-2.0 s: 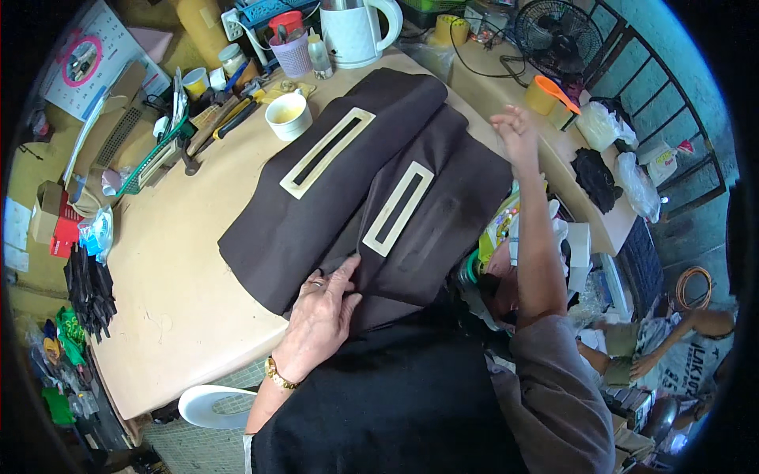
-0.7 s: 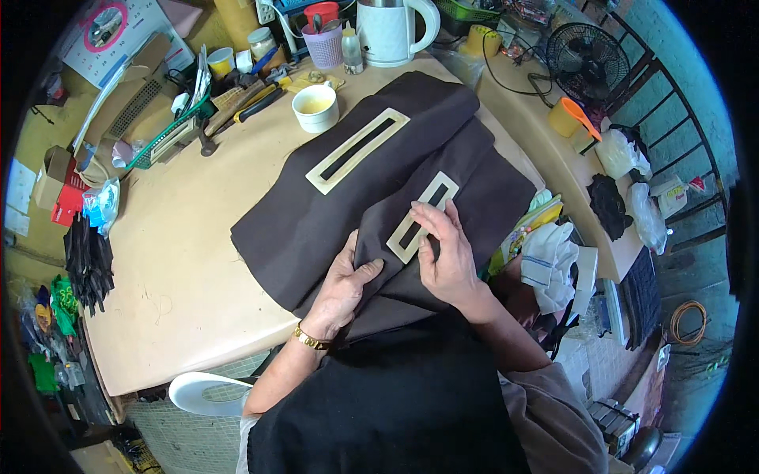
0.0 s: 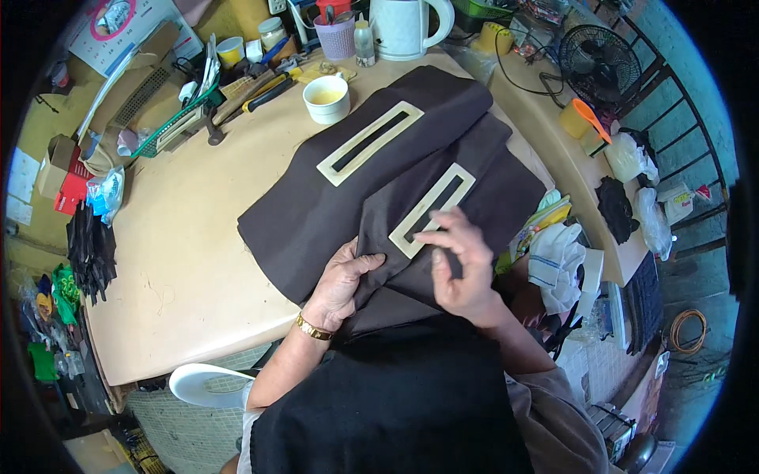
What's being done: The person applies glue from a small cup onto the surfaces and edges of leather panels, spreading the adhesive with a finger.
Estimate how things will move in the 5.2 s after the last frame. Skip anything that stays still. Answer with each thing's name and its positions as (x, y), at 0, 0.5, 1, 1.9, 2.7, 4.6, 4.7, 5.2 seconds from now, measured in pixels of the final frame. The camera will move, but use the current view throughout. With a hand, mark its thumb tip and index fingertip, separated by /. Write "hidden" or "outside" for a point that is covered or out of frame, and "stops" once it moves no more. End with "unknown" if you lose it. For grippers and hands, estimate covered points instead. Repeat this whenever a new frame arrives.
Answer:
stack of dark brown panels: (421, 207) (428, 207) (431, 206) (425, 221) (436, 220) (449, 218) (446, 215) (432, 199)
left hand: (384, 258)/(391, 231) (406, 278)/(408, 255) (415, 304)/(418, 286) (378, 320)/(375, 318) (407, 324)/(374, 210) (432, 290)/(406, 232) (426, 288)/(413, 231) (387, 241)/(401, 193)
right hand: (434, 254)/(434, 222) (481, 224)/(517, 193) (511, 205)/(519, 181) (477, 270)/(476, 234) (498, 179)/(504, 152) (478, 265)/(519, 233) (475, 258)/(513, 224) (437, 267)/(490, 242)

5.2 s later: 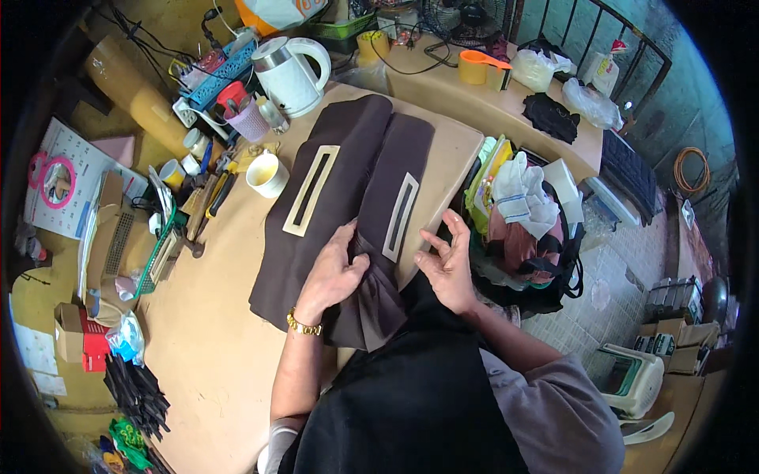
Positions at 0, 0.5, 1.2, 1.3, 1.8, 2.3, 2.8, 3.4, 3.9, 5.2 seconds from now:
stack of dark brown panels: (382, 207) (394, 216) (405, 217) (406, 218) (392, 217) (392, 211) (394, 210) (386, 213) (397, 217) (402, 210)
left hand: (366, 258)/(356, 216) (400, 267)/(384, 219) (402, 270)/(395, 266) (393, 265)/(386, 263) (367, 259)/(361, 260) (369, 264)/(363, 270) (361, 264)/(355, 270) (351, 259)/(347, 268) (388, 270)/(390, 258) (398, 273)/(391, 246)
right hand: (419, 257)/(450, 212) (418, 262)/(457, 207) (424, 264)/(456, 211) (430, 266)/(462, 215) (468, 276)/(490, 243) (424, 222)/(456, 174) (437, 225)/(468, 193) (441, 267)/(468, 227) (437, 254)/(474, 205) (402, 252)/(442, 201)

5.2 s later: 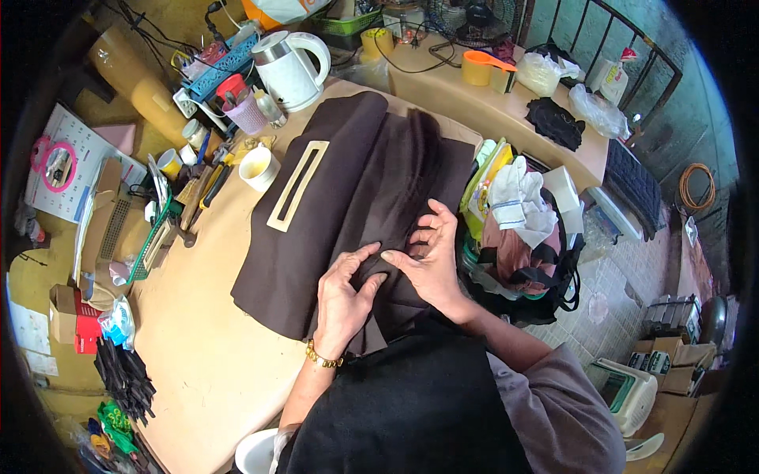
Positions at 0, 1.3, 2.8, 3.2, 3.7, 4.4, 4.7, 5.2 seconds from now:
stack of dark brown panels: (389, 211) (378, 218) (376, 215) (386, 214) (390, 216) (379, 221) (377, 221) (385, 213)
left hand: (381, 276)/(374, 248) (364, 267)/(357, 263) (353, 250)/(348, 248) (385, 282)/(377, 260) (380, 278)/(377, 258) (364, 269)/(358, 253) (345, 261)/(345, 244) (392, 278)/(367, 243)
right hand: (387, 254)/(431, 204) (403, 256)/(430, 213) (452, 292)/(460, 256) (415, 252)/(444, 211) (414, 267)/(441, 220) (429, 275)/(456, 230) (447, 288)/(477, 248) (396, 258)/(430, 211)

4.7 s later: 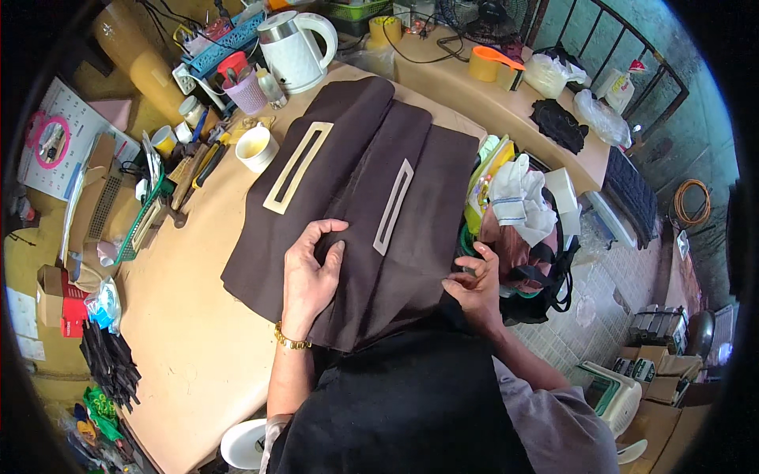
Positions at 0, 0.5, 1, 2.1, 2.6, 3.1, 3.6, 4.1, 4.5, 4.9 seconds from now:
left hand: (343, 247)/(344, 229) (390, 267)/(367, 229) (377, 255)/(361, 223) (359, 250)/(353, 230) (349, 238)/(343, 231) (350, 228)/(346, 222) (378, 261)/(379, 246) (358, 248)/(361, 239) (349, 248)/(361, 245) (381, 261)/(372, 257)
right hand: (444, 281)/(476, 242) (395, 247)/(432, 201) (392, 251)/(429, 203) (431, 269)/(460, 227) (434, 263)/(442, 228) (454, 227)/(472, 181) (400, 252)/(435, 204) (417, 248)/(443, 212) (427, 255)/(449, 222) (409, 246)/(430, 213)

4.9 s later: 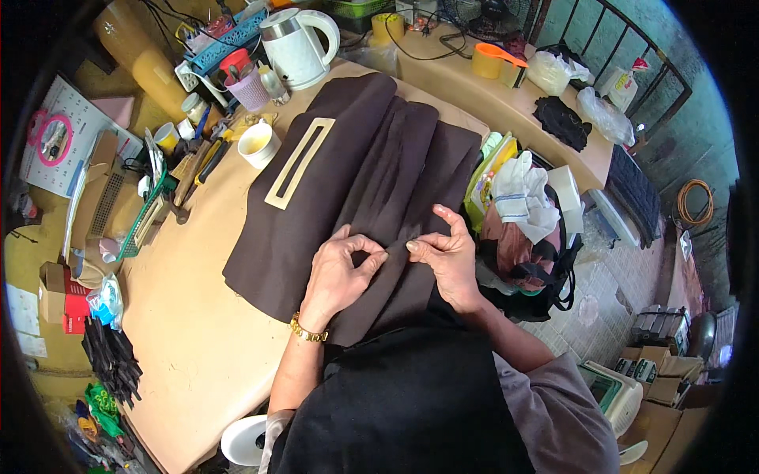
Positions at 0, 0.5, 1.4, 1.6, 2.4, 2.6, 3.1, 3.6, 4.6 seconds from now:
left hand: (382, 257)/(373, 253) (342, 236)/(342, 239) (376, 261)/(378, 248) (367, 258)/(370, 243) (355, 251)/(372, 237) (364, 256)/(382, 242) (375, 258)/(378, 237) (388, 252)/(351, 225) (361, 240)/(343, 221)
right hand: (411, 242)/(432, 210) (429, 252)/(446, 225) (418, 244)/(441, 211) (423, 248)/(442, 217) (390, 250)/(434, 203) (401, 247)/(435, 207) (408, 247)/(431, 209) (408, 251)/(433, 210) (425, 267)/(447, 232)

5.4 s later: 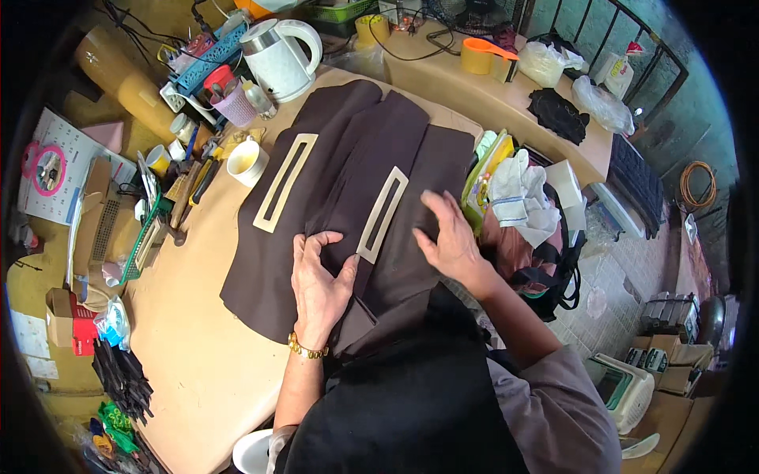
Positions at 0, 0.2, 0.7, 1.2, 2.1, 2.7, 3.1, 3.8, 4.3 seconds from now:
stack of dark brown panels: (368, 204) (369, 203) (370, 207) (373, 208) (375, 211) (373, 214) (371, 213) (384, 215) (384, 215)
left hand: (353, 260)/(335, 240) (353, 259)/(336, 240) (351, 262)/(349, 245) (371, 263)/(357, 250) (370, 255)/(361, 259) (347, 245)/(343, 252) (340, 244)/(334, 250) (383, 265)/(379, 272) (386, 262)/(382, 271)
right hand: (418, 238)/(424, 203) (418, 249)/(422, 216) (408, 252)/(434, 205) (387, 245)/(417, 203) (402, 241)/(433, 200) (420, 251)/(440, 216) (444, 246)/(461, 213) (389, 263)/(418, 217) (390, 268)/(428, 215)

